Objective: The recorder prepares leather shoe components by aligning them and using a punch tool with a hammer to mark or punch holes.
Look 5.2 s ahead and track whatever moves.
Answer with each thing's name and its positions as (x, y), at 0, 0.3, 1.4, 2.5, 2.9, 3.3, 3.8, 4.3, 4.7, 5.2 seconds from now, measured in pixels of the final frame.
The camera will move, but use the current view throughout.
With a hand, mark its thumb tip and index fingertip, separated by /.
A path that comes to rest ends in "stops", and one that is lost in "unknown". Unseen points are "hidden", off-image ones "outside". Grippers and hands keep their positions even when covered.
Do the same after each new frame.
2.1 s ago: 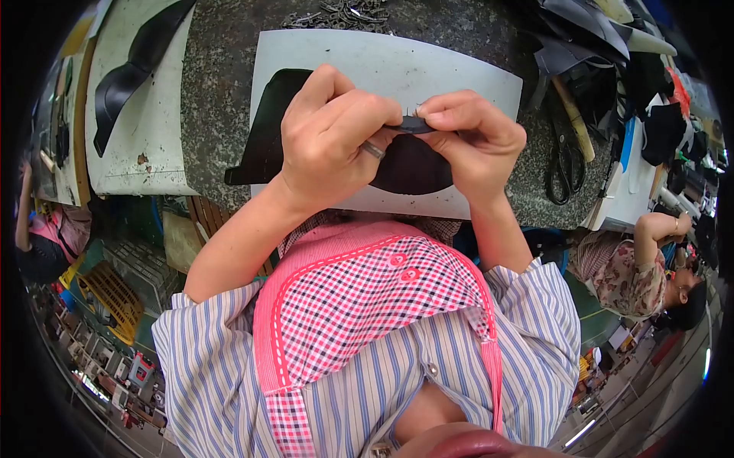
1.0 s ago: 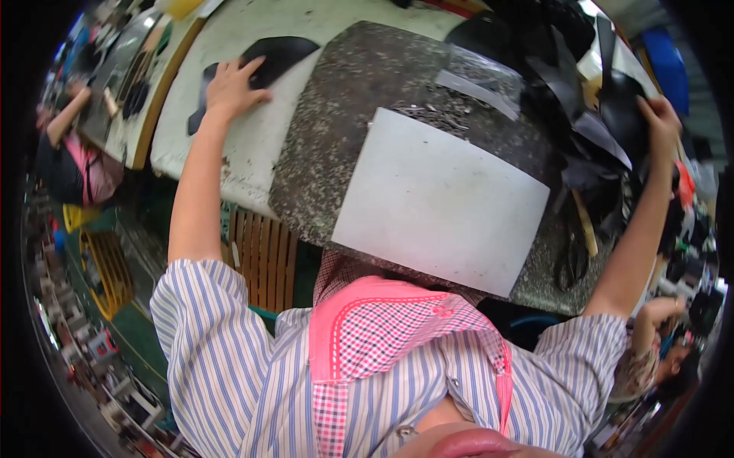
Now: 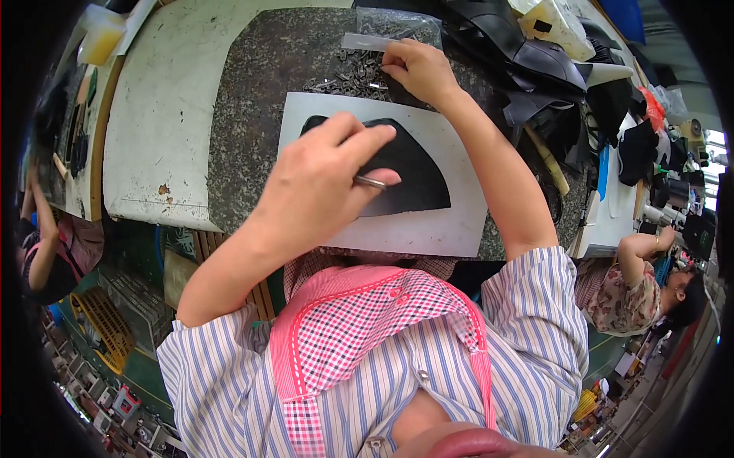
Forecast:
black leather shoe upper: (384, 166) (384, 166) (384, 166) (357, 188) (355, 195) (361, 197) (381, 214) (383, 206) (418, 163) hidden
metal punch tool: (369, 181) (353, 118) (356, 148) (376, 121) (368, 131) (373, 139) (387, 178) (372, 185) (392, 143) hidden
small metal logo ornament: hidden (392, 84) (409, 143) (402, 151) (392, 159) (395, 159) (402, 173) hidden hidden hidden
left hand: (385, 179)/(389, 135) (368, 108)/(370, 83) (395, 128)/(402, 139) (378, 158)/(378, 122) (376, 166)/(371, 141) (378, 169)/(377, 147) (386, 181)/(384, 174) (375, 174)/(383, 170) (422, 136)/(419, 122) outside
right hand: (391, 69)/(392, 60) (398, 87)/(400, 86) (410, 155)/(421, 142) (405, 155)/(407, 146) (401, 165)/(405, 157) (402, 161)/(408, 155) (401, 181)/(406, 168) (412, 187)/(421, 183) (439, 138)/(454, 127) (572, 41)/(588, 32)

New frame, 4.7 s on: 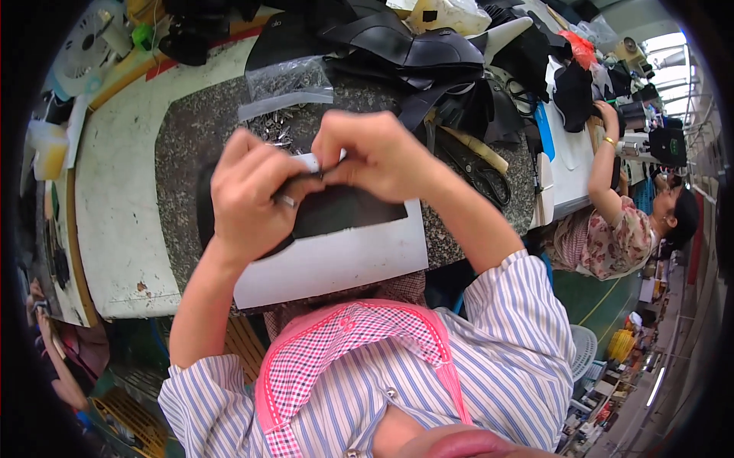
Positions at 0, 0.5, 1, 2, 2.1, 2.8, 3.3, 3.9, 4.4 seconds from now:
metal punch tool: (286, 200) hidden hidden hidden (463, 75) (485, 81) outside (159, 33) hidden
black leather upper with metal logo: hidden hidden hidden (542, 144) (528, 141) (561, 146) (563, 102) (507, 115) (508, 118)
small stack of black leather uppers: hidden hidden hidden (509, 113) (491, 104) (511, 101) outside outside (265, 8)
left hand: (313, 181)/(300, 172) (286, 21)/(273, 12) (240, 15)/(222, 12) (523, 111)/(502, 91) (500, 91)/(474, 76) (511, 110)/(495, 97) outside (207, 1)/(214, 10) (182, 38)/(194, 37)
right hand: (334, 174)/(341, 159) (449, 11)/outside (475, 81)/(486, 72) (543, 153)/(540, 143) (534, 151)/(533, 145) (564, 162)/(557, 142) (566, 110)/(555, 85) (508, 122)/(507, 116) (511, 131)/(521, 151)

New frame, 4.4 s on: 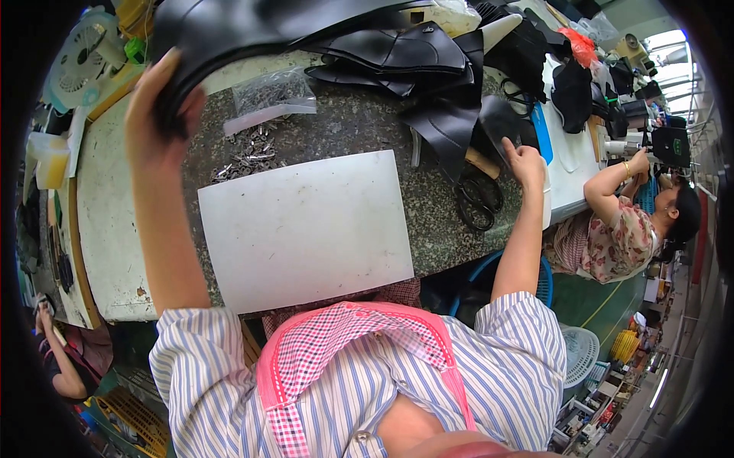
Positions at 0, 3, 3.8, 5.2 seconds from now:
small stack of black leather uppers: (241, 29) (101, 223) (101, 223) (112, 163)
pile of black leather uppers: (390, 55) (414, 41) (435, 36) outside
left hand: (163, 64)/(175, 62) (397, 90)/(390, 51) (368, 55)/(419, 28) (107, 171)/(96, 155)
right hand: (507, 138)/(517, 157) (410, 48)/(415, 43) (456, 66)/(484, 48) (512, 72)/(522, 71)

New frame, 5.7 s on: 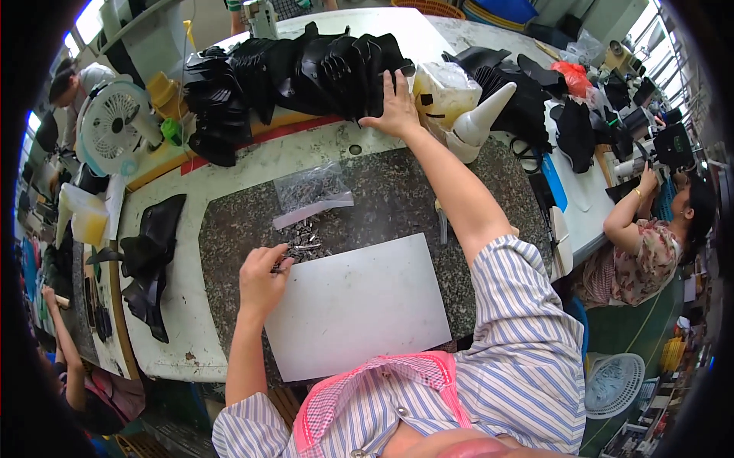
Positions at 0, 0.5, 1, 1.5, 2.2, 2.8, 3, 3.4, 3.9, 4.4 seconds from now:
metal punch tool: (279, 266) (280, 269) (275, 273) (258, 269) (270, 274) (283, 248) (289, 236) hidden hidden hidden
pile of black leather uppers: (361, 74) (339, 69) (329, 79) stops
thick stack of black leather uppers: (516, 97) (516, 97) (516, 97) (516, 97) (490, 70) (543, 119) (408, 185) (369, 159) (368, 169) (362, 173)
bunch of black leather pieces: hidden hidden hidden hidden hidden hidden hidden hidden (506, 88) (488, 87)
left hand: (290, 263)/(286, 249) (291, 258)/(289, 249) (279, 260)/(283, 251) (266, 259)/(266, 250) (272, 262)/(273, 255) (277, 250)/(273, 237) (313, 217)/(306, 203) (362, 205)/(311, 160) (339, 218)/(305, 188) (332, 223)/(294, 194)
right hand: (366, 121)/(391, 72) (351, 85)/(367, 40) (522, 75)/(537, 59) (480, 84)/(476, 85) (501, 94)/(486, 81) (576, 107)/(545, 73) (393, 141)/(371, 147) (380, 180)/(350, 150) (521, 98)/(545, 122) (505, 62)/(531, 76)

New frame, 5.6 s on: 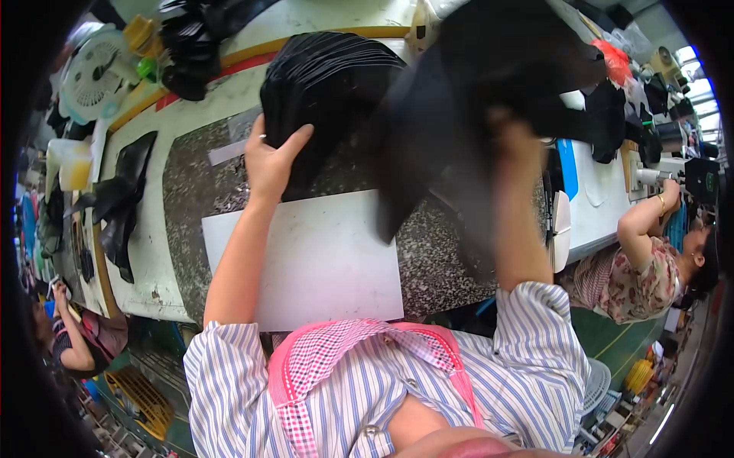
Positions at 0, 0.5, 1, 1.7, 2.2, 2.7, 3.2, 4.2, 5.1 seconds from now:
thick stack of black leather uppers: (327, 92) (339, 88) (345, 86) (339, 88) (339, 88) (339, 88) (347, 91) (361, 89) (400, 82)
bunch of black leather pieces: (482, 97) (380, 107) (361, 148) (352, 162) (351, 161) (348, 153) (341, 155) (369, 120) hidden
bunch of black leather pieces: hidden (546, 45) (552, 45) (535, 39) (564, 24) (539, 33) (544, 37) (687, 127) (333, 149)
left hand: (309, 129)/(288, 110) (322, 154)/(273, 105) (305, 166)/(264, 122) (298, 182)/(254, 136) (296, 179)/(253, 134) (298, 177)/(257, 132) (297, 175)/(256, 132) (316, 134)/(287, 95) (354, 145)/(356, 96)
right hand: (484, 121)/(500, 97) (390, 135)/(392, 124) (505, 13)/(520, 19) (485, 11)/(494, 13) (561, 23)/(573, 28) (553, 58)/(563, 59) (552, 53)/(560, 68) (681, 130)/(675, 115) (478, 196)/(476, 173)

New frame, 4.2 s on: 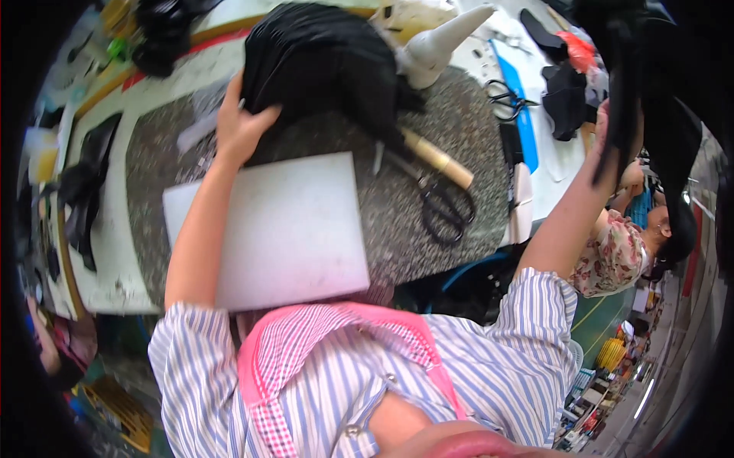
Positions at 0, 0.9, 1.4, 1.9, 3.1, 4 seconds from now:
metal punch tool: hidden hidden hidden hidden (188, 181) (237, 193)
thick stack of black leather uppers: (321, 63) (359, 51) (359, 51) (359, 51) (359, 51) hidden
bunch of black leather pieces: (642, 97) (293, 117) (292, 103) (300, 114) (218, 175) (218, 175)
glue container with white cone spout: (422, 40) (422, 40) (420, 31) (494, 58) (365, 96) (365, 96)
wooden-handled hammer: (429, 153) (429, 153) (429, 153) (429, 153) (470, 112) (343, 240)
left hand: (276, 108)/(251, 71) (312, 115)/(317, 66) (299, 130)/(314, 85) (314, 123)/(329, 77) (196, 192)/(217, 190) (243, 203)/(241, 195)
right hand: (636, 99)/(630, 87) (434, 163)/(431, 142) (435, 30)/(437, 7) (518, 70)/(523, 53) (484, 131)/(488, 111) (343, 274)/(342, 252)

